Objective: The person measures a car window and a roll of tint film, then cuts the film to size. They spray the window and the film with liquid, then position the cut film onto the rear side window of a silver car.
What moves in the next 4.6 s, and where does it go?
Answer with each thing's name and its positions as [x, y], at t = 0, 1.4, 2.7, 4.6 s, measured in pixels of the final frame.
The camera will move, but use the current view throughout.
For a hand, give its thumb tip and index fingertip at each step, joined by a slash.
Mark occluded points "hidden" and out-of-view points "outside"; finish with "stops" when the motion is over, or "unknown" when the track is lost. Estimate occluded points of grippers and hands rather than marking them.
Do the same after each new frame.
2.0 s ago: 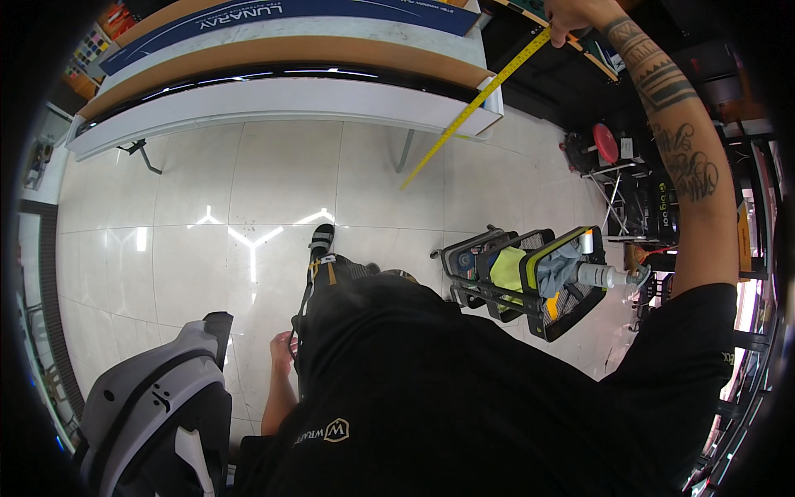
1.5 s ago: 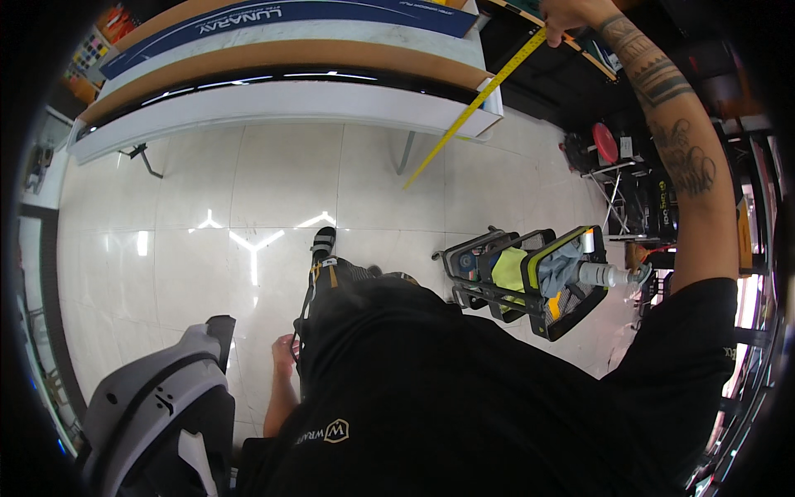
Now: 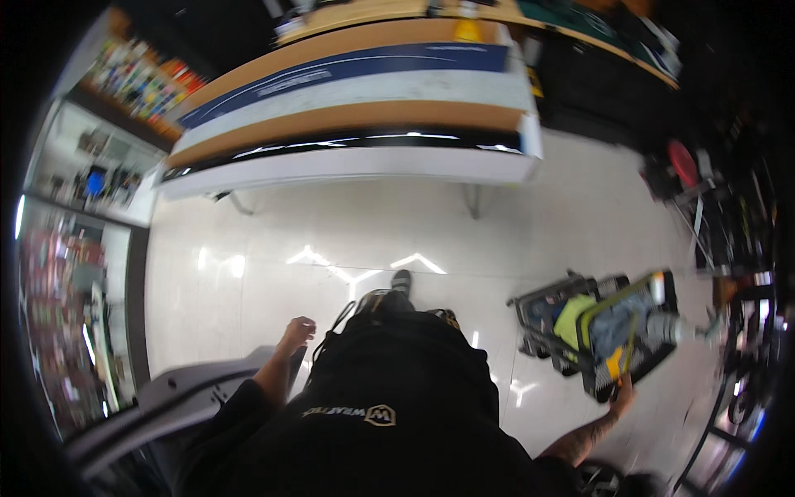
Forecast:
roll of dark tint film: [354, 139] [293, 179] [332, 175] [286, 165]
left hand: [313, 328]/[314, 326] [242, 169]/[242, 147] [227, 151]/[228, 154] [152, 191]/[155, 198]
right hand: [629, 374]/[622, 383] [395, 145]/[401, 125] [373, 127]/[396, 135] [535, 156]/[531, 160]

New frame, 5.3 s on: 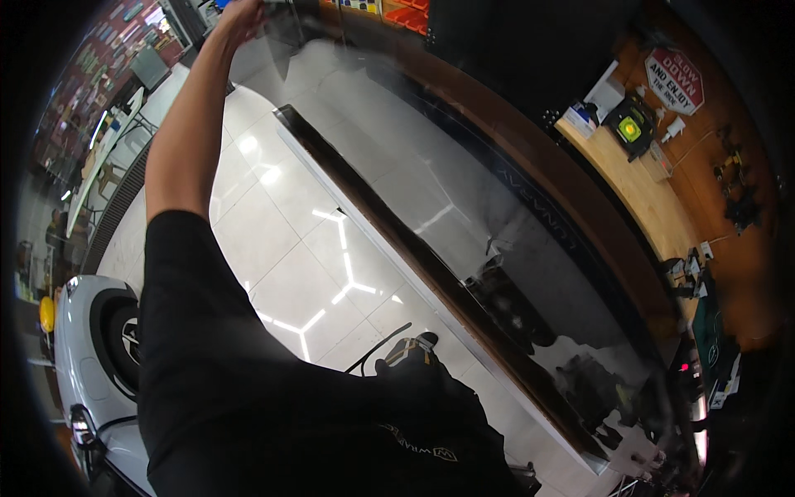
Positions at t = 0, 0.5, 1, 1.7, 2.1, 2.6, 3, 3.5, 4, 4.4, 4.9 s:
roll of dark tint film: [453, 273] [467, 249] [440, 314] [495, 269] [495, 269] [551, 400] [565, 426] [556, 427] [551, 390] [543, 376] [547, 365]
left hand: [260, 4]/[260, 11] [144, 12]/[148, 18] [108, 186]/[112, 196] [197, 270]/[193, 262] [368, 309]/[372, 300] [520, 355]/[547, 354] [522, 380]/[552, 374] [529, 377]/[559, 382] [505, 335]/[540, 341] [513, 334]/[547, 336] [525, 324]/[550, 328]

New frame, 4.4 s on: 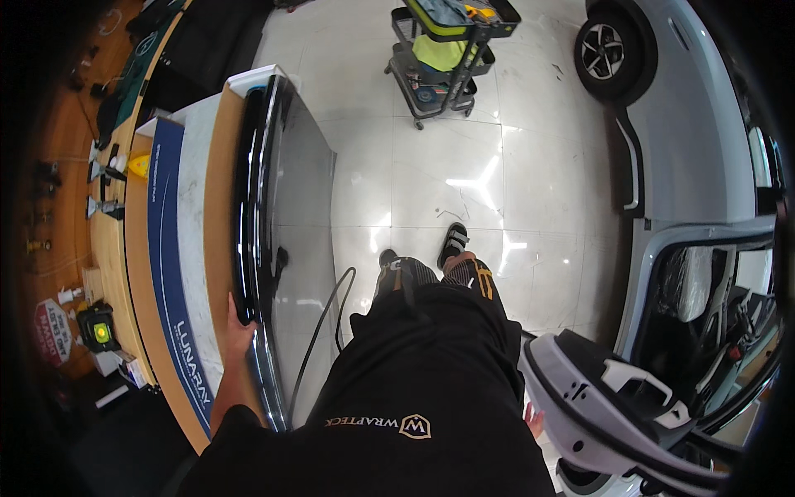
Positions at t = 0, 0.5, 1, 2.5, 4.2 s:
roll of dark tint film: [258, 248] [260, 246] [262, 252] [239, 188] [258, 178]
silver car door: [621, 410] [658, 333] [669, 294] hidden hidden
left hand: [255, 326]/[230, 295] [244, 316]/[225, 295] [236, 306]/[219, 286] [251, 246]/[223, 239] [345, 300]/[349, 297]
right hand: [546, 412]/[544, 410] [616, 316]/[613, 313] [666, 247]/[650, 250] [519, 99]/[516, 103] [497, 92]/[495, 95]

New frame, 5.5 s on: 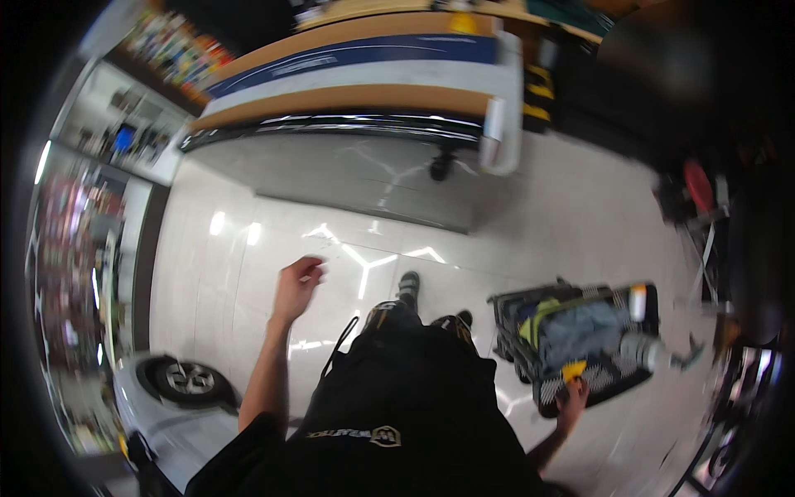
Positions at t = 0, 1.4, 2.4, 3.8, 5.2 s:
yellow tape measure: [573, 379] [227, 230] [377, 233] [381, 209] [402, 217]
left hand: [324, 273]/[327, 265] [166, 18]/[175, 5] [336, 124]/[340, 119] [330, 112]/[332, 107] [345, 30]/[352, 28]
right hand: [574, 382]/[579, 375] [381, 454]/[396, 448] [340, 317]/[343, 325] [366, 261]/[365, 266] [318, 411]/[334, 413]

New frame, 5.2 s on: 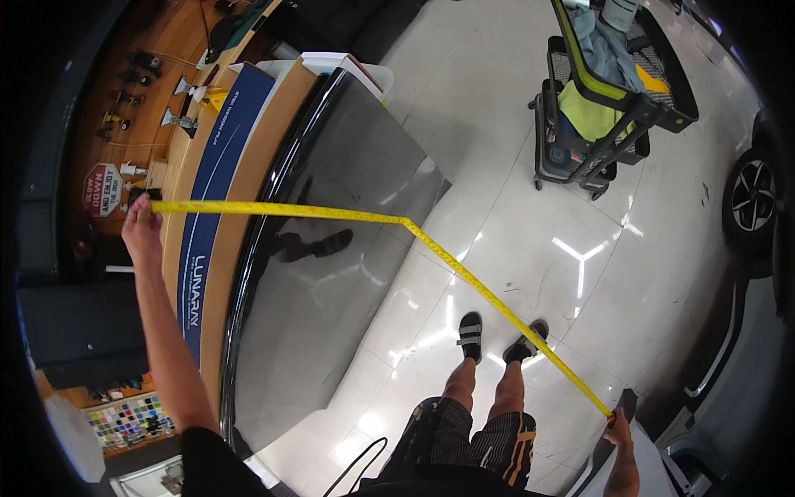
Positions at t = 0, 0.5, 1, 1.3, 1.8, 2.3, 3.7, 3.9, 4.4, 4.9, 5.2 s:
yellow tape measure: [407, 224] [402, 321] [555, 237] [590, 305] [557, 305] [544, 263] [419, 304] [434, 294] [405, 273] [394, 273] [390, 271]
left hand: [141, 203]/[145, 196] [116, 197]/[122, 186] [192, 108]/[199, 101] [233, 272]/[239, 241] [217, 260]/[217, 244] [469, 168]/[471, 182] [225, 262]/[222, 255] [244, 262]/[235, 256] stops
right hand: [602, 433]/[612, 412] [624, 422]/[628, 405] [593, 478]/[598, 468] [555, 495]/[569, 484] [558, 476]/[571, 463] outside [568, 429]/[572, 417] [531, 404]/[541, 391] [465, 339]/[472, 337] [455, 329]/[459, 328] [448, 322]/[450, 321]

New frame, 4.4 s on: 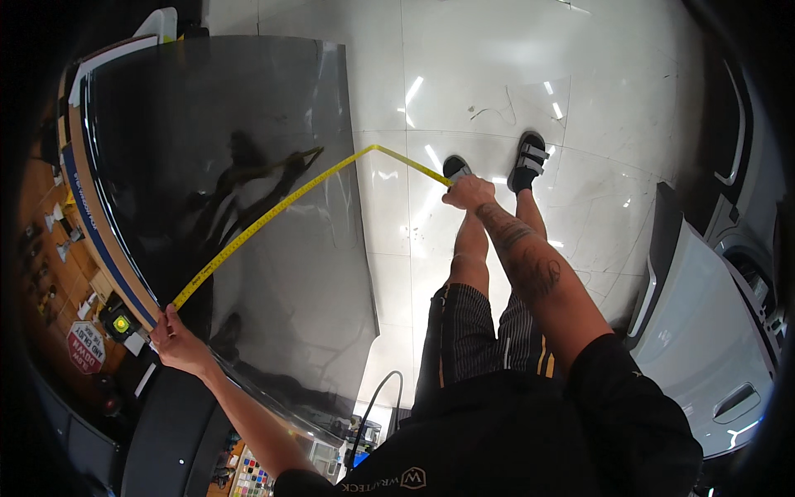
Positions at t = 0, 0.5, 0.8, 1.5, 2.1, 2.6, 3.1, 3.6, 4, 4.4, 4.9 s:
yellow tape measure: [323, 176] [314, 185] [309, 186] [306, 186] [314, 163] [519, 110] [514, 124] [562, 200] [690, 383] [676, 374] [685, 265]
roll of dark tint film: [186, 236] [186, 236] [186, 236] [186, 236] [186, 236] [186, 236] [187, 277] [150, 202] stops
left hand: [168, 307]/[163, 311] [169, 310]/[160, 311] [168, 310]/[159, 312] [168, 311]/[159, 314] [173, 318]/[164, 318] [145, 332]/[129, 321] [178, 310]/[171, 290] [412, 217]/[421, 205] [603, 109]/[615, 120] [559, 79]/[560, 87] outside
right hand: [451, 198]/[459, 190] [433, 192]/[439, 186] [422, 189]/[424, 185] [417, 187]/[419, 184] [457, 184]/[466, 178] [648, 272]/[652, 261] [651, 298]/[657, 278] [642, 409]/[646, 396] outside/[678, 487] [659, 489]/[666, 478] [683, 415]/[691, 401]

